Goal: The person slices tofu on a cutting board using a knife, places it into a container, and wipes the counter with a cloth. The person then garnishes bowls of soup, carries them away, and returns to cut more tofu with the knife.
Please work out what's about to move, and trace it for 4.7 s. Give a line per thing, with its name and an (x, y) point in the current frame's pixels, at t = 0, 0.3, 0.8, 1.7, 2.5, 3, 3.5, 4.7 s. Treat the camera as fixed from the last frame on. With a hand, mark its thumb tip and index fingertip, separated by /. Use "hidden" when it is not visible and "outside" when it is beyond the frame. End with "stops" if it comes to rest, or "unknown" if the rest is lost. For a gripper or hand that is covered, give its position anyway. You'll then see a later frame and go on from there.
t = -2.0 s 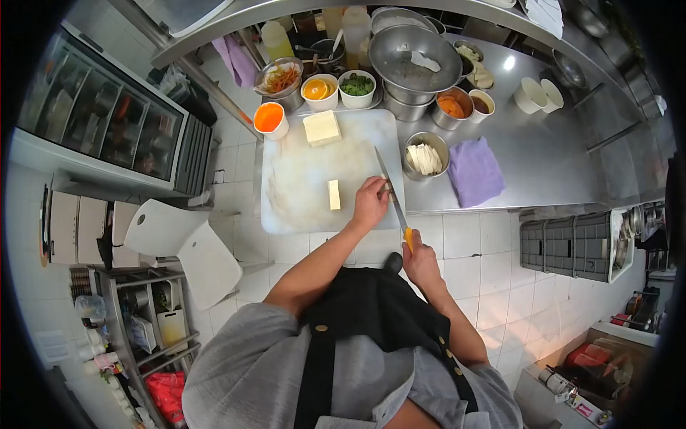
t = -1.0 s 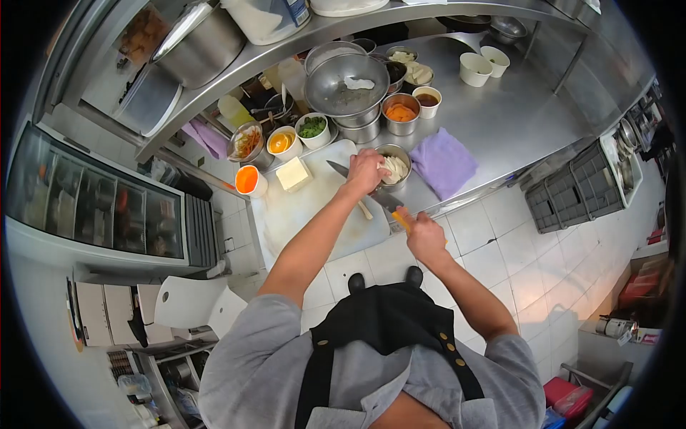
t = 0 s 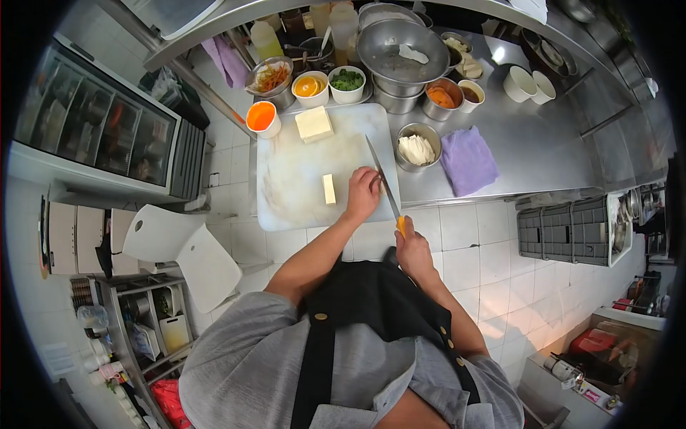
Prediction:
knife with orange handle: (388, 190) (387, 189) (387, 192) (423, 173) (416, 232) (406, 215) (413, 225) (399, 218)
thin tofu strips: hidden hidden hidden (386, 186) (377, 180) (379, 177) (377, 179) (373, 180)
left hand: (377, 178)/(377, 172) (377, 178)/(377, 171) (377, 179)/(378, 171) (433, 143)/(428, 142) (376, 171)/(370, 174) (376, 163)/(372, 167) (379, 173)/(368, 172) (373, 171)/(368, 173)
right hand: (397, 231)/(408, 214) (395, 229)/(406, 213) (395, 230)/(405, 210) (437, 207)/(432, 180) (420, 253)/(424, 233) (416, 255)/(421, 235) (419, 263)/(425, 243) (408, 258)/(413, 238)

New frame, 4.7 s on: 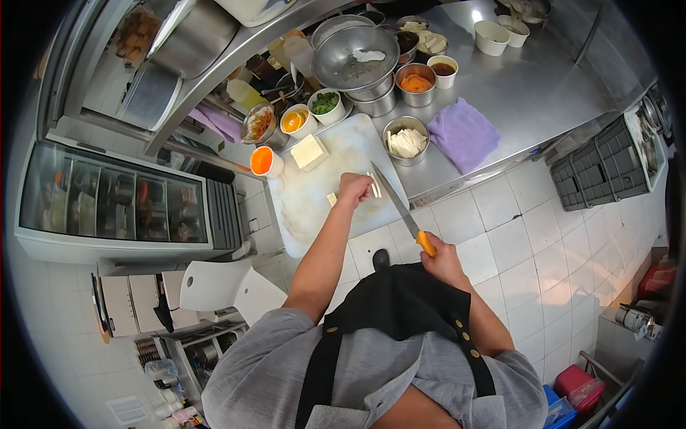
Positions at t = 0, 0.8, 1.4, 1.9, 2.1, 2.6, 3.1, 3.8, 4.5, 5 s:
knife with orange handle: (405, 214) (406, 218) (405, 217) (409, 209) (430, 193) (439, 181) (482, 191) (478, 210) (472, 215) (473, 217)
thin tofu strips: (375, 186) (374, 185) (375, 182) (377, 166) (404, 149) (408, 144) (411, 140) hidden hidden hidden
left hand: (372, 177)/(368, 180) (373, 185)/(370, 179) (367, 174)/(362, 167) (348, 158)/(345, 141) (381, 151)/(396, 131) (397, 146)/(408, 142) (409, 124)/(404, 118) (394, 131)/(395, 130) (396, 124)/(400, 125) (387, 141)/(400, 142)
right hand: (425, 250)/(425, 230) (427, 248)/(420, 231) (425, 247)/(418, 231) (433, 242)/(423, 229) (449, 224)/(442, 216) (456, 213)/(450, 208) (487, 223)/(484, 213) (479, 247)/(478, 228) (474, 252)/(474, 233) (474, 253)/(475, 234)

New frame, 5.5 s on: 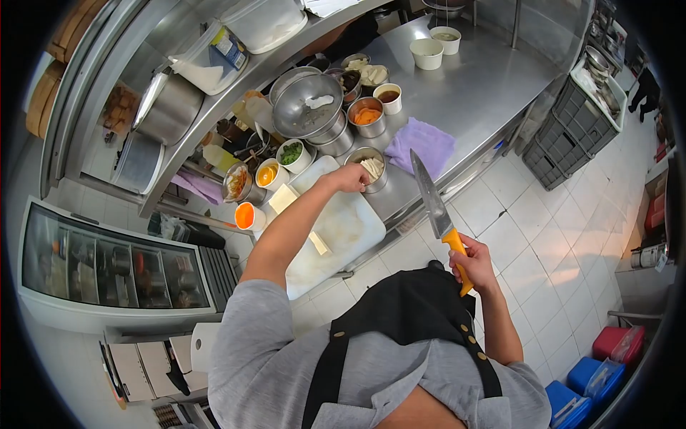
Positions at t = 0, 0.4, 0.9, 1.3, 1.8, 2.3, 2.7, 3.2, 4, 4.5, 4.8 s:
knife with orange handle: (439, 218) (440, 220) (439, 220) (400, 180) (495, 180) (417, 173) (386, 330) (397, 410) (393, 361) (497, 193) (507, 166)
purple cloth: (421, 147) (421, 147) (421, 147) (421, 147) (423, 147) (426, 184) (292, 364) (395, 425) (403, 378) (424, 237) (433, 141)
left hand: (360, 186)/(366, 183) (361, 170)/(363, 167) (354, 159)/(361, 153) (368, 199)/(376, 169) (440, 156)/(435, 142) (425, 197)/(413, 186) (277, 368)/(275, 368) outside (401, 390)/(384, 383) (407, 253)/(403, 224) (437, 137)/(419, 123)
right hand: (450, 251)/(449, 231) (451, 253)/(448, 234) (450, 252)/(447, 233) (410, 207)/(405, 194) (485, 226)/(502, 202) (451, 215)/(448, 185) (431, 321)/(406, 313) (415, 392)/(420, 386) (425, 344)/(411, 339) (518, 230)/(518, 219) (524, 204)/(524, 198)

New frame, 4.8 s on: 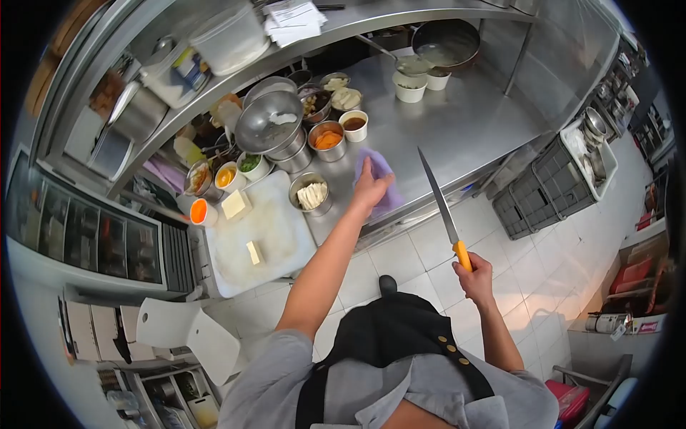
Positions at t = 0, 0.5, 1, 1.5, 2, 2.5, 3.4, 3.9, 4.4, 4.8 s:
knife with orange handle: (448, 222) (426, 219) (288, 254) (310, 267) (298, 257) (293, 259) (291, 258) (290, 255) (284, 255) (284, 257)
small tofu block: (254, 253) (254, 253) (254, 253) (253, 253) (272, 243) stops
left hand: (382, 179)/(371, 159) (384, 206)/(389, 186) (245, 254)/(239, 246) (260, 265)/(244, 229) (280, 254)/(259, 225) (273, 242)/(269, 229) stops
right hand: (455, 263)/(458, 257) (429, 259)/(430, 257) (302, 276)/(309, 271) (313, 296)/(320, 293) (312, 283)/(318, 271) (307, 286)/(310, 273) (300, 285)/(307, 271) (300, 283)/(307, 269) (297, 287)/(302, 272) (297, 289)/(302, 275)

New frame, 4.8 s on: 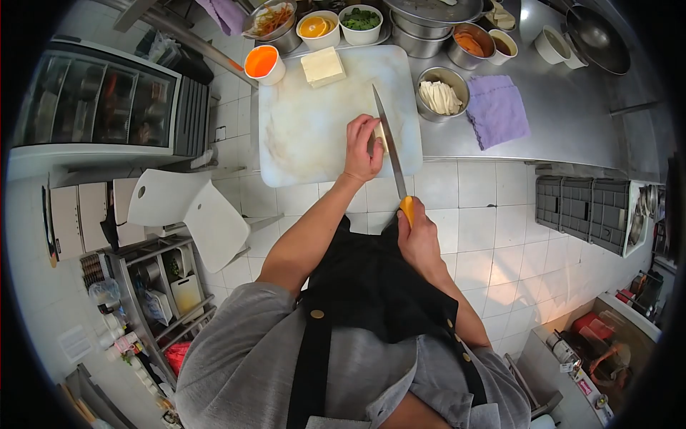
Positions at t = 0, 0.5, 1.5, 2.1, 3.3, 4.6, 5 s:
knife with orange handle: (396, 163) (395, 163) (391, 154) (388, 151) (405, 148) (395, 162) (383, 158)
small tofu block: (381, 137) (381, 137) (380, 137) (379, 137) (347, 137) stops
left hand: (378, 138)/(378, 118) (377, 138)/(377, 118) (378, 138)/(378, 118) (380, 138)/(378, 118) (394, 122)/(383, 109) (327, 150)/(333, 106) (344, 158)/(348, 115)
right hand: (402, 212)/(412, 195) (401, 211)/(412, 195) (396, 195)/(409, 182) (392, 187)/(406, 173) (401, 194)/(411, 166) (399, 214)/(409, 187) (390, 207)/(399, 179)

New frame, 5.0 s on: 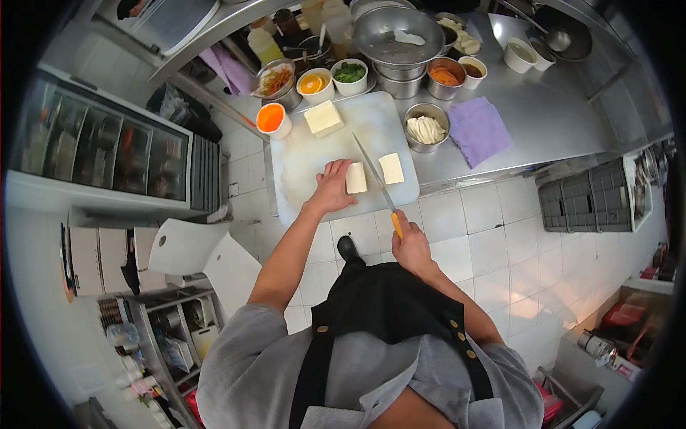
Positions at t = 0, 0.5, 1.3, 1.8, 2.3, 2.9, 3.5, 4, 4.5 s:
small tofu block: (356, 178) (374, 172) stops
left hand: (351, 196)/(349, 158) (373, 183)/(367, 151) (366, 175)/(365, 156) stops
right hand: (396, 232)/(400, 206) (393, 229)/(399, 206) (390, 230)/(400, 208) (384, 231)/(393, 210) stops

